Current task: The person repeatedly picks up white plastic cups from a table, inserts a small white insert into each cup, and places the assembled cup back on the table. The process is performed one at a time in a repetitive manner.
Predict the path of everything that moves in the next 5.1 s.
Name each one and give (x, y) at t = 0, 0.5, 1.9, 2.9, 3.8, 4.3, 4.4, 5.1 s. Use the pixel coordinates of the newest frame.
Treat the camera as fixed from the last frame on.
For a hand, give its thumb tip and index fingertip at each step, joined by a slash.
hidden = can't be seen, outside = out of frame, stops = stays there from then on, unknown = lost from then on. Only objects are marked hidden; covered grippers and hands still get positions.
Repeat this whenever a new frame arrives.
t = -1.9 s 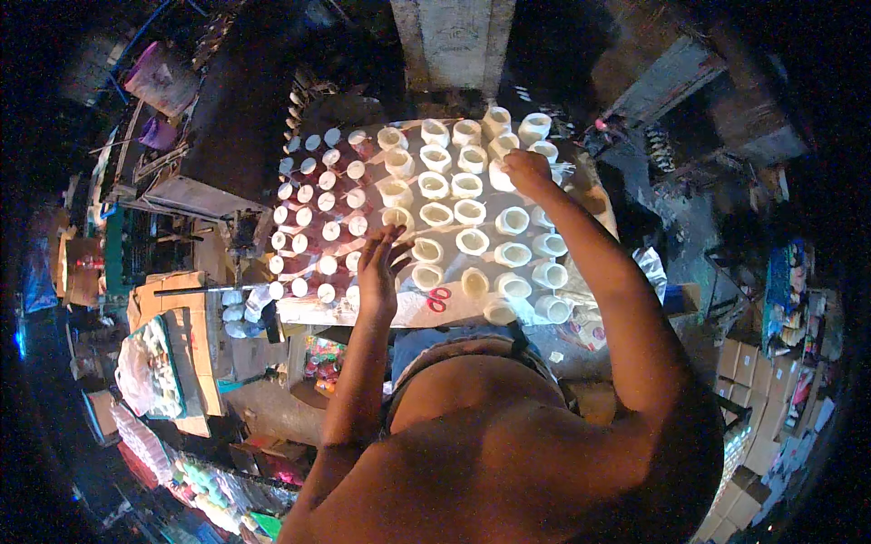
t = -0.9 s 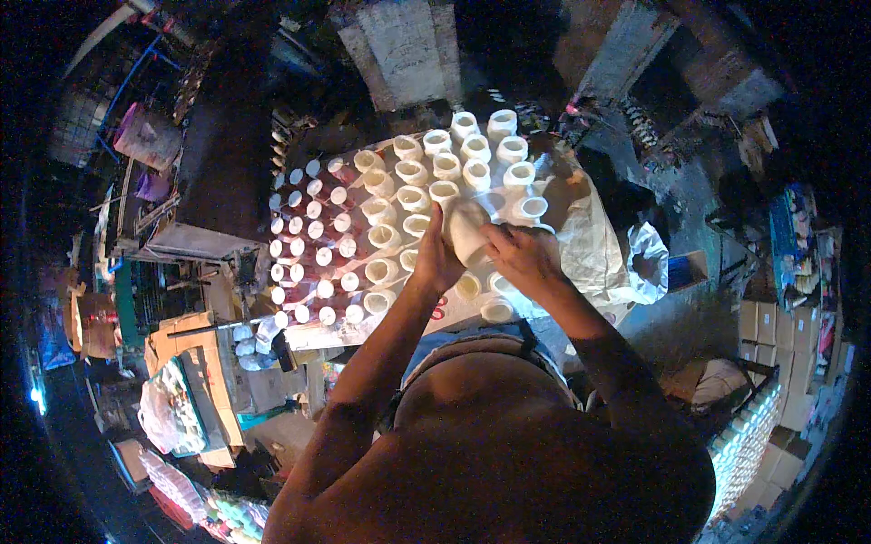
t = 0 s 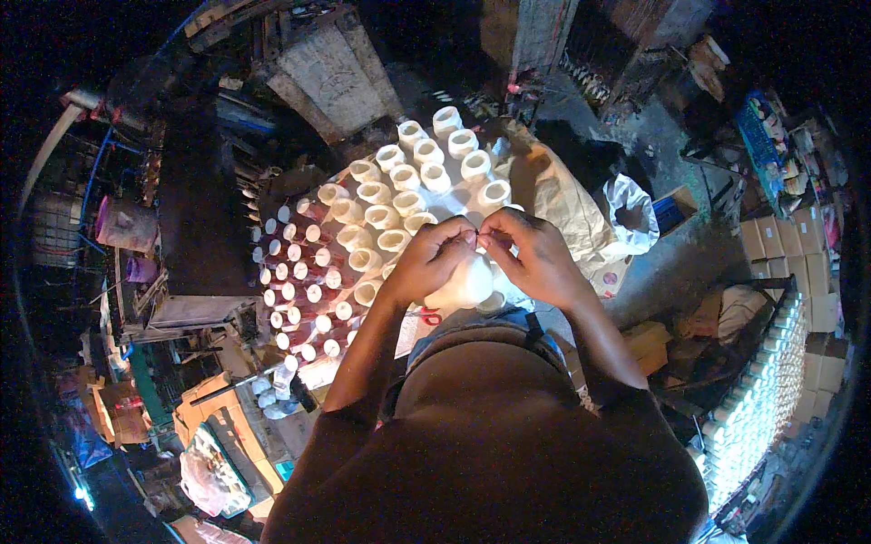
white cup-shaped mold: (463, 279) (431, 254) (451, 260) (463, 264) (445, 239) (427, 249) (425, 249) (412, 245)
bundle of white wicks: hidden (512, 226) (477, 270) (491, 263) (544, 251) (530, 243) (528, 241) (491, 266)
left hand: (469, 245)/(469, 246) (411, 214)/(447, 216) (466, 288)/(459, 232) (477, 290)/(469, 239) (421, 219)/(442, 212) (398, 230)/(422, 213) (395, 232)/(419, 215) (419, 229)/(380, 216)
right hand: (483, 244)/(488, 232) (499, 233)/(503, 225) (472, 275)/(474, 260) (480, 264)/(481, 253) (450, 252)/(453, 242) (448, 252)/(451, 250) (454, 251)/(457, 250) (472, 266)/(465, 255)

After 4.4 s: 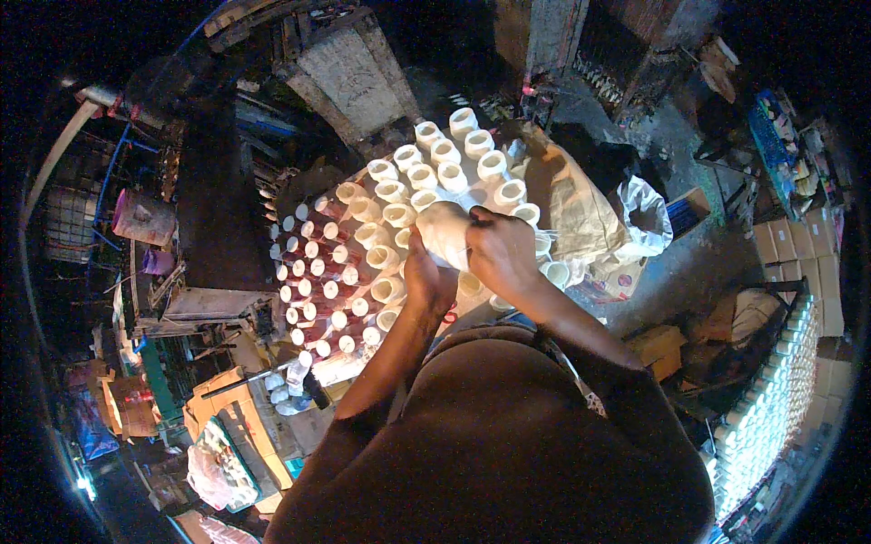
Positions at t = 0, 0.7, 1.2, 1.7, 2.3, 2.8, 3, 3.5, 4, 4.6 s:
white cup-shaped mold: (446, 234) (450, 227) (444, 220) (468, 216) (465, 203) stops
white cup-shaped mold: (491, 243) (491, 243) (491, 243) (491, 243) (491, 243) (486, 234) (469, 237) (480, 270) (484, 268) (481, 258)
bundle of white wicks: (544, 235) (509, 259) (521, 246) (517, 202) (514, 173) (538, 209) (533, 214) (516, 234) (533, 227) (530, 232)
left hand: (414, 226)/(439, 210) (439, 220)/(401, 208) (408, 205)/(410, 194) (426, 224)/(431, 219) (375, 265)/(381, 258) (433, 257)/(448, 259) (428, 221)/(471, 220) (500, 242)/(497, 240) (499, 243)/(498, 244) (496, 235)/(495, 229)
right hand: (472, 244)/(475, 243) (490, 260)/(483, 248) (498, 245)/(497, 236) (482, 218)/(496, 211) (471, 198)/(468, 191) (494, 232)/(494, 228) (496, 249)/(491, 236) (517, 247)/(513, 206) (521, 230)/(525, 232) (514, 236)/(515, 234)

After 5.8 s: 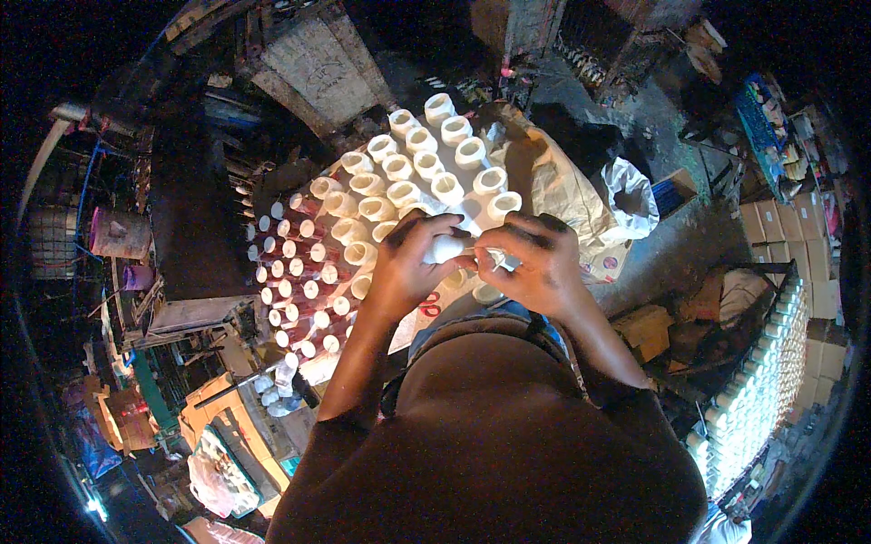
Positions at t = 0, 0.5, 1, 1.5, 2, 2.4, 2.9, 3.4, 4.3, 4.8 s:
white cup-shaped mold: (445, 249) (452, 247) (448, 245) (440, 240) (447, 238) (448, 235) (452, 231) (460, 232) (469, 236) (470, 233)
bundle of white wicks: (501, 261) (498, 265) (481, 261) (529, 238) (479, 242) (482, 228) hidden hidden hidden hidden
left hand: (467, 263)/(454, 220) (465, 266)/(456, 219) (476, 273)/(460, 213) (417, 211)/(412, 206) (422, 223)/(453, 211) (425, 221)/(450, 210) (418, 223)/(436, 211) (417, 224)/(444, 229) (428, 230)/(449, 249) (428, 221)/(447, 220)
right hand: (488, 257)/(488, 247) (488, 264)/(492, 259) (471, 260)/(472, 239) (512, 246)/(519, 224) (463, 243)/(461, 230) (467, 238)/(458, 225) (477, 241)/(478, 233) (477, 244)/(474, 233) (474, 245)/(475, 229) (468, 236)/(467, 218)

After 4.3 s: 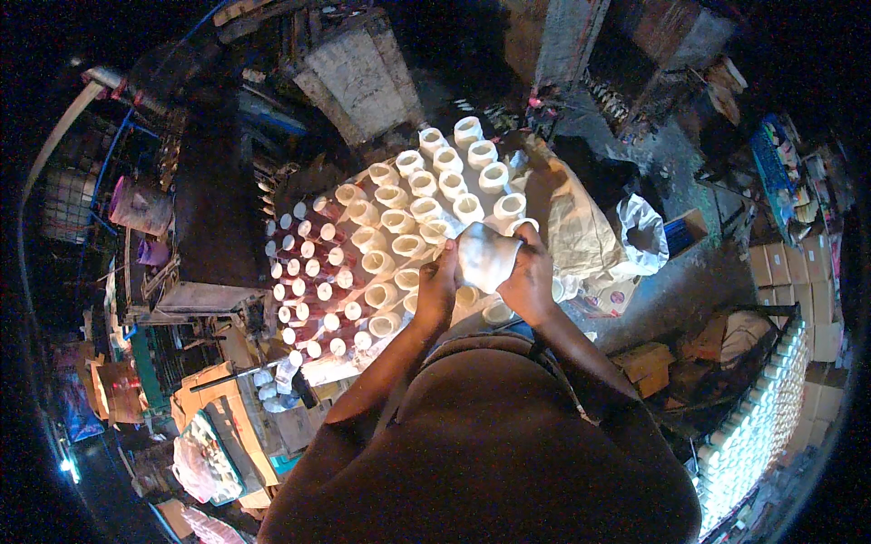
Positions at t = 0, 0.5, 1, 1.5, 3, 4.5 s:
white cup-shaped mold: (487, 256) (489, 253) (487, 252) (488, 252) (472, 244) (484, 237)
left hand: (449, 245)/(467, 266) (451, 238)/(467, 239) (462, 241)/(470, 232) (455, 236)/(471, 229) (465, 241)/(430, 222) (426, 299)/(427, 294)
right hand: (492, 264)/(493, 249) (487, 256)/(488, 238) (485, 263)/(486, 244) (482, 261)/(485, 240) (510, 275)/(511, 269) (490, 239)/(493, 227)

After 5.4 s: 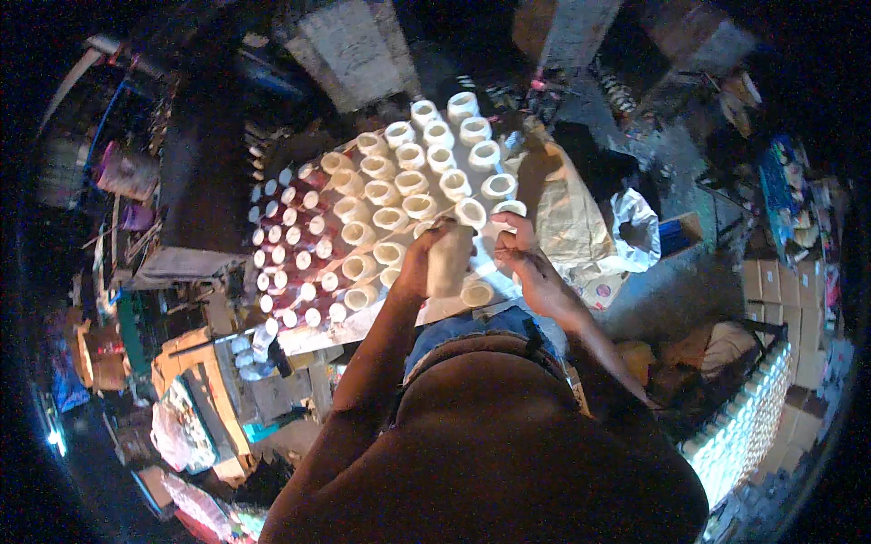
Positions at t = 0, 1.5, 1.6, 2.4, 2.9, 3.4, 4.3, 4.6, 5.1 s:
white cup-shaped mold: (448, 261) (507, 238) (509, 236) (506, 243) (506, 243) (515, 243) (477, 214) (464, 219) (453, 210)
bundle of white wicks: hidden (565, 248) (567, 246) (555, 243) (556, 231) hidden hidden hidden hidden
left hand: (440, 225)/(465, 229) (512, 248)/(523, 195) (513, 248)/(524, 195) (516, 265)/(515, 200) (523, 263)/(510, 212) (527, 259)/(522, 233) (444, 201)/(471, 187) (423, 206)/(450, 192) (424, 209)/(409, 196)
right hand: (502, 257)/(496, 225) (549, 249)/(556, 241) (549, 247)/(557, 240) (535, 244)/(542, 235) (533, 229)/(537, 227) (609, 177)/(604, 181) (494, 226)/(500, 220) (470, 230)/(468, 214) (499, 238)/(500, 229)

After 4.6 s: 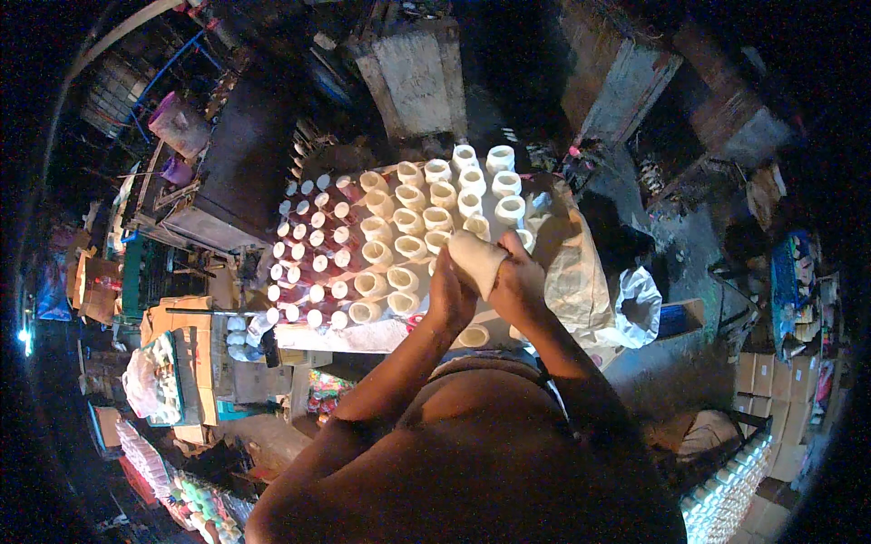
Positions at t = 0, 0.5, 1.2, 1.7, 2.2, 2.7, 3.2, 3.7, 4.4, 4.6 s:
white cup-shaped mold: (476, 261) (468, 250) (464, 258) (481, 297) (478, 294) (478, 294) hidden hidden hidden hidden
white cup-shaped mold: (472, 336) (472, 336) (472, 336) (472, 336) (475, 336) (474, 323) (481, 281) (481, 280) stops
bundle of white wicks: hidden hidden (513, 277) hidden hidden hidden (524, 277) (546, 295) (593, 257) (598, 254)
left hand: (442, 241)/(470, 234) (443, 243)/(433, 229) (430, 246)/(454, 242) (433, 312)/(425, 289) (477, 352)/(481, 326) (468, 327)/(467, 310) (483, 297)/(480, 246) (484, 292)/(480, 260) (501, 306)/(494, 254) (499, 306)/(493, 254)
right hand: (480, 272)/(481, 257) (504, 285)/(507, 277) (494, 283)/(510, 270) (482, 297)/(493, 294) (496, 283)/(509, 278) (539, 283)/(536, 290) (504, 277)/(505, 274) (520, 286)/(522, 276) (515, 287)/(516, 281) (518, 281)/(514, 274)

